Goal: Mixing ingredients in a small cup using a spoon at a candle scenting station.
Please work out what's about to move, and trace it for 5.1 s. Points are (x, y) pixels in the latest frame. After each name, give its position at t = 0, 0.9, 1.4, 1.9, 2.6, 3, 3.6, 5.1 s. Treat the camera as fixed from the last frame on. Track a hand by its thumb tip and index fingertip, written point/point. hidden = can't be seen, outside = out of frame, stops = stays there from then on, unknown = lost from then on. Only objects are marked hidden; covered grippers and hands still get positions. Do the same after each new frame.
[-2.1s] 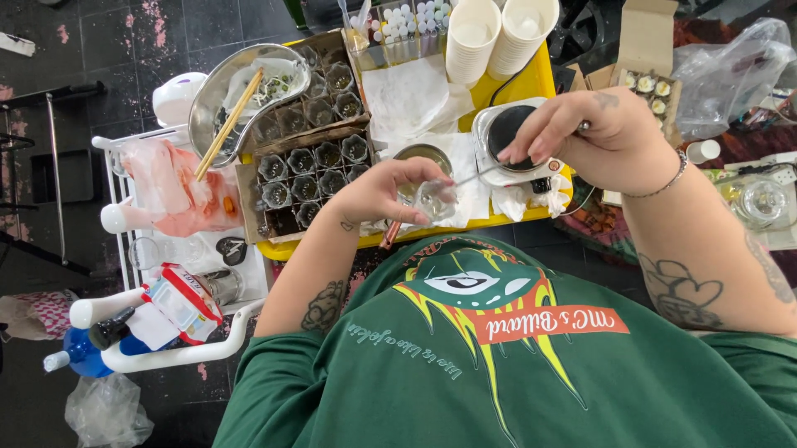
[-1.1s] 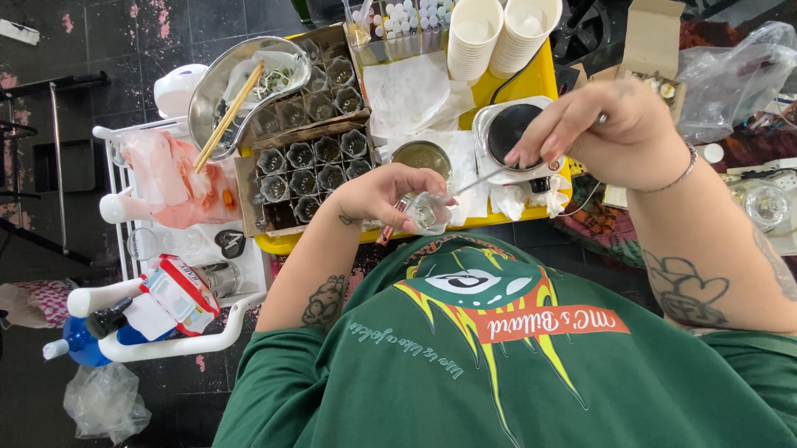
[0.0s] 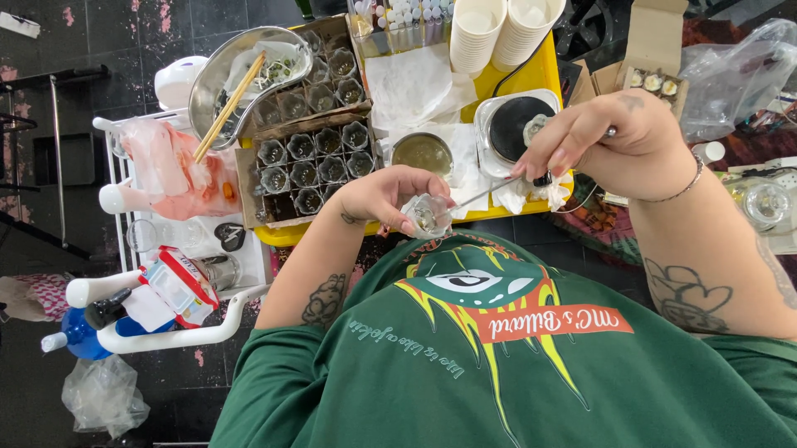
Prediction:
long thin metal spoon: (516, 178) (521, 166) (511, 164) (509, 168) (493, 158) (493, 159) (505, 156) (508, 204)
left hand: (409, 232)/(437, 206) (413, 229)/(438, 201) (400, 224)/(435, 202) (394, 211)/(435, 208) (396, 205)/(440, 218) (394, 200)/(440, 210) (395, 198)/(437, 207) (402, 210)/(436, 190)
right hand: (552, 163)/(570, 165) (582, 146)/(579, 160) (545, 147)/(562, 152) (552, 142)/(569, 147) (526, 144)/(543, 143) (526, 142)/(544, 139) (544, 132)/(560, 138) (547, 194)/(552, 211)

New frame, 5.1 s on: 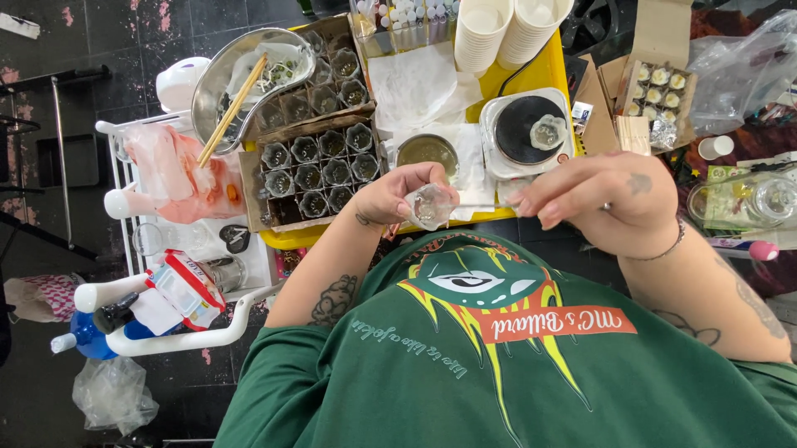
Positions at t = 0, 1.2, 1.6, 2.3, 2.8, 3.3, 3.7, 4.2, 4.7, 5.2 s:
long thin metal spoon: (511, 207) (513, 238) (511, 237) (512, 134) (489, 163) (499, 166) (496, 179) (514, 185) (531, 181) (532, 177)
left hand: (404, 212)/(437, 191) (415, 217)/(440, 180) (418, 217)/(440, 185) (400, 184)/(446, 188) (395, 188)/(439, 195) (396, 191)/(440, 194) (399, 190)/(435, 194) (406, 201)/(432, 190) (419, 215)/(437, 186) (424, 220)/(442, 182)
right hand: (550, 195)/(555, 214) (549, 251)/(539, 258) (551, 248)/(547, 255) (573, 103)/(581, 104) (517, 154)/(530, 164) (556, 167)/(562, 166) (551, 170)/(546, 188) (557, 172)/(559, 195) (567, 171)/(580, 183) (572, 160)/(589, 174)

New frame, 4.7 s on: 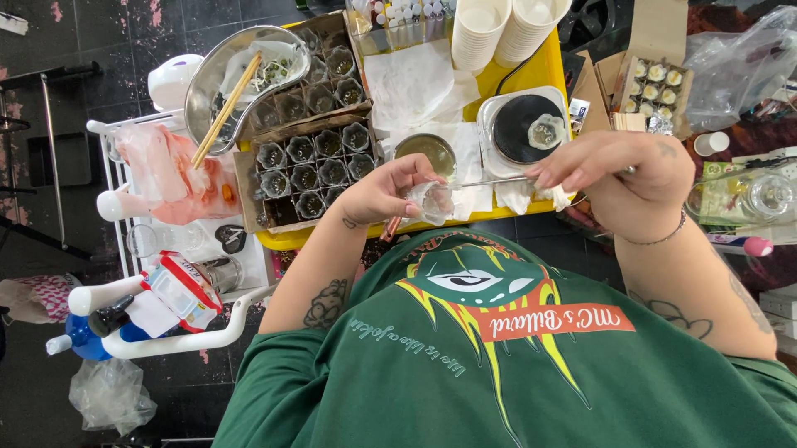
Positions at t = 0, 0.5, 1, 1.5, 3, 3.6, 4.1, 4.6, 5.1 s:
small faceted glass cup: (431, 203) (435, 200) (436, 198) (438, 201) (423, 171) (420, 170) (423, 167) (422, 161) (346, 198)
long thin metal spoon: (528, 178) (529, 175) (538, 175) (540, 182) (492, 186) (487, 198) (489, 187) (481, 201) (490, 196)
left hand: (416, 213)/(434, 184) (421, 218)/(439, 180) (423, 218)/(437, 176) (430, 224)/(449, 177) (401, 179)/(434, 163) (403, 188)/(436, 163) (404, 184)/(436, 161) (417, 185)/(433, 150) (360, 205)/(333, 185)
right hand: (564, 168)/(578, 180) (569, 157)/(587, 171) (586, 154)/(604, 168) (590, 163)/(603, 180) (517, 198)/(517, 206) (512, 208)/(507, 216) (514, 199)/(505, 204) (502, 212)/(494, 216) (511, 204)/(509, 207)

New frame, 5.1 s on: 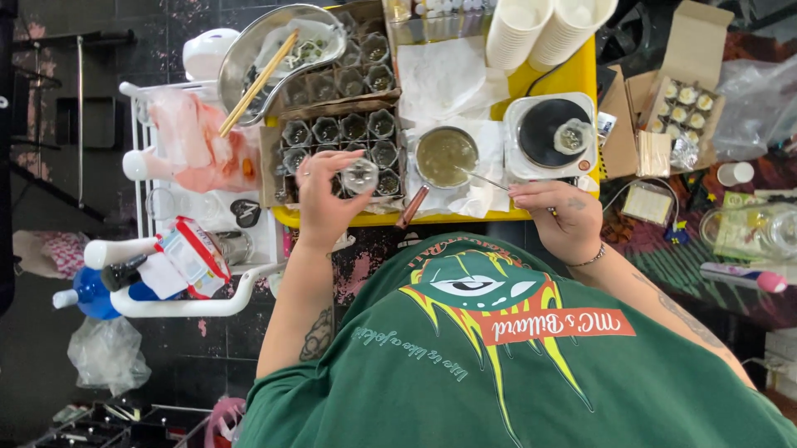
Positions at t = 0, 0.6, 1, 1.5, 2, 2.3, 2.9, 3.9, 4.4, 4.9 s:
small faceted glass cup: (360, 177) (296, 196) stops
long thin metal spoon: (504, 188) (498, 192) (503, 192) (514, 194) (513, 195) (513, 195) (514, 190) (514, 200) (514, 206) (521, 205)
left hand: (372, 186)/(347, 163) (317, 199)/(276, 180) (318, 191)/(283, 169) (422, 194)/(423, 156) (418, 194)/(417, 160) (413, 191)/(408, 156) (338, 148)/(397, 130) (401, 168)/(398, 119) (543, 162)/(576, 107) (559, 164)/(584, 132)
right hand: (524, 198)/(523, 201) (519, 201)/(521, 204) (523, 201)/(525, 205) (535, 205)/(537, 208) (530, 204)/(533, 206) (530, 203)/(532, 206) (529, 207)/(532, 207) (529, 215)/(529, 213) (530, 232)/(526, 227) (537, 229)/(534, 225)

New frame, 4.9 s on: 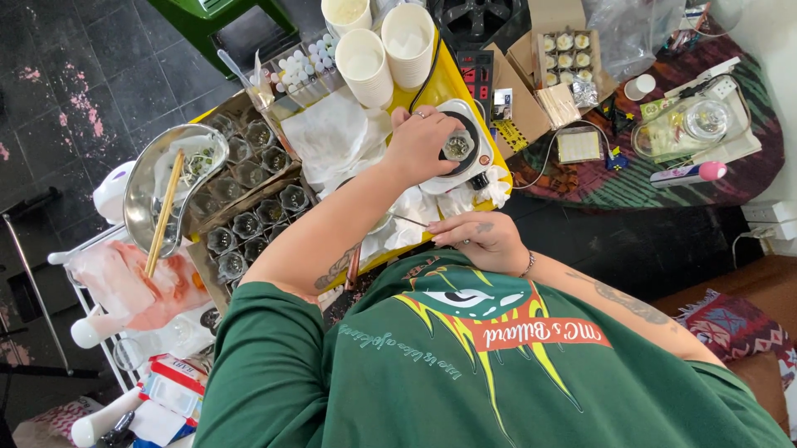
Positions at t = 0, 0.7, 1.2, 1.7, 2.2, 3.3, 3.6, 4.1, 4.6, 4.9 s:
long thin metal spoon: (426, 227) (425, 202) (381, 213) (381, 214) (383, 219) (387, 211) (391, 206) stops
small faceted glass cup: (457, 146) (332, 204) (340, 237) (340, 242) (345, 237) (344, 235) stops
left hand: (454, 169)/(459, 134) (348, 219)/(321, 193) (350, 253)/(331, 227) (348, 257)/(333, 231) (354, 254)/(337, 229) (351, 252)/(336, 226) (351, 249)/(334, 224) (358, 253)/(341, 226) stops
right hand: (451, 241)/(443, 241) (463, 198)/(463, 204) (409, 201)/(410, 211) (414, 197)/(410, 210) (407, 207)/(405, 218) (409, 201)/(413, 208) (416, 193)/(420, 199) (417, 184)/(422, 192) stops

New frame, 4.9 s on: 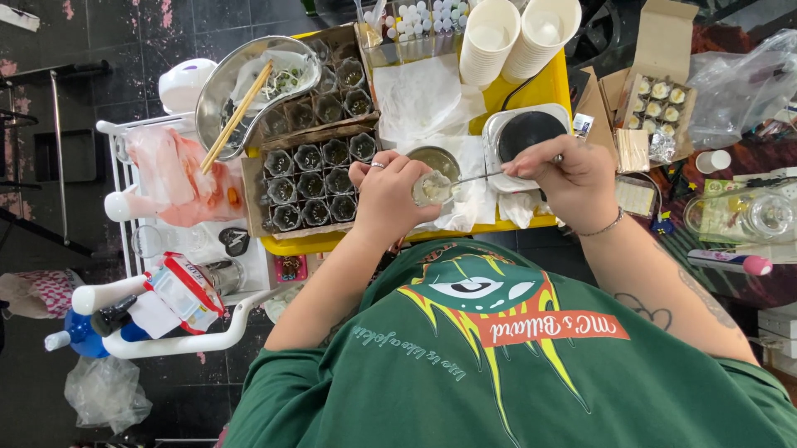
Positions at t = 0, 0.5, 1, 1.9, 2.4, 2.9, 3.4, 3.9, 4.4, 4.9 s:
long thin metal spoon: (496, 173) (492, 190) (490, 195) (493, 192) (491, 188) (488, 189) (480, 196) (478, 197) (493, 184) (485, 182)
left hand: (435, 209)/(426, 176) (437, 193)/(415, 170) (439, 193)/(416, 168) (441, 199)/(421, 172) stops
right hand: (526, 163)/(532, 167) (522, 195)/(521, 204) (517, 202)/(513, 211) (517, 197)/(518, 205) (516, 189)/(514, 197) (513, 195)/(509, 201) (501, 205)/(494, 210) (499, 206)/(491, 211) (524, 185)/(524, 195) (508, 185)/(504, 191)

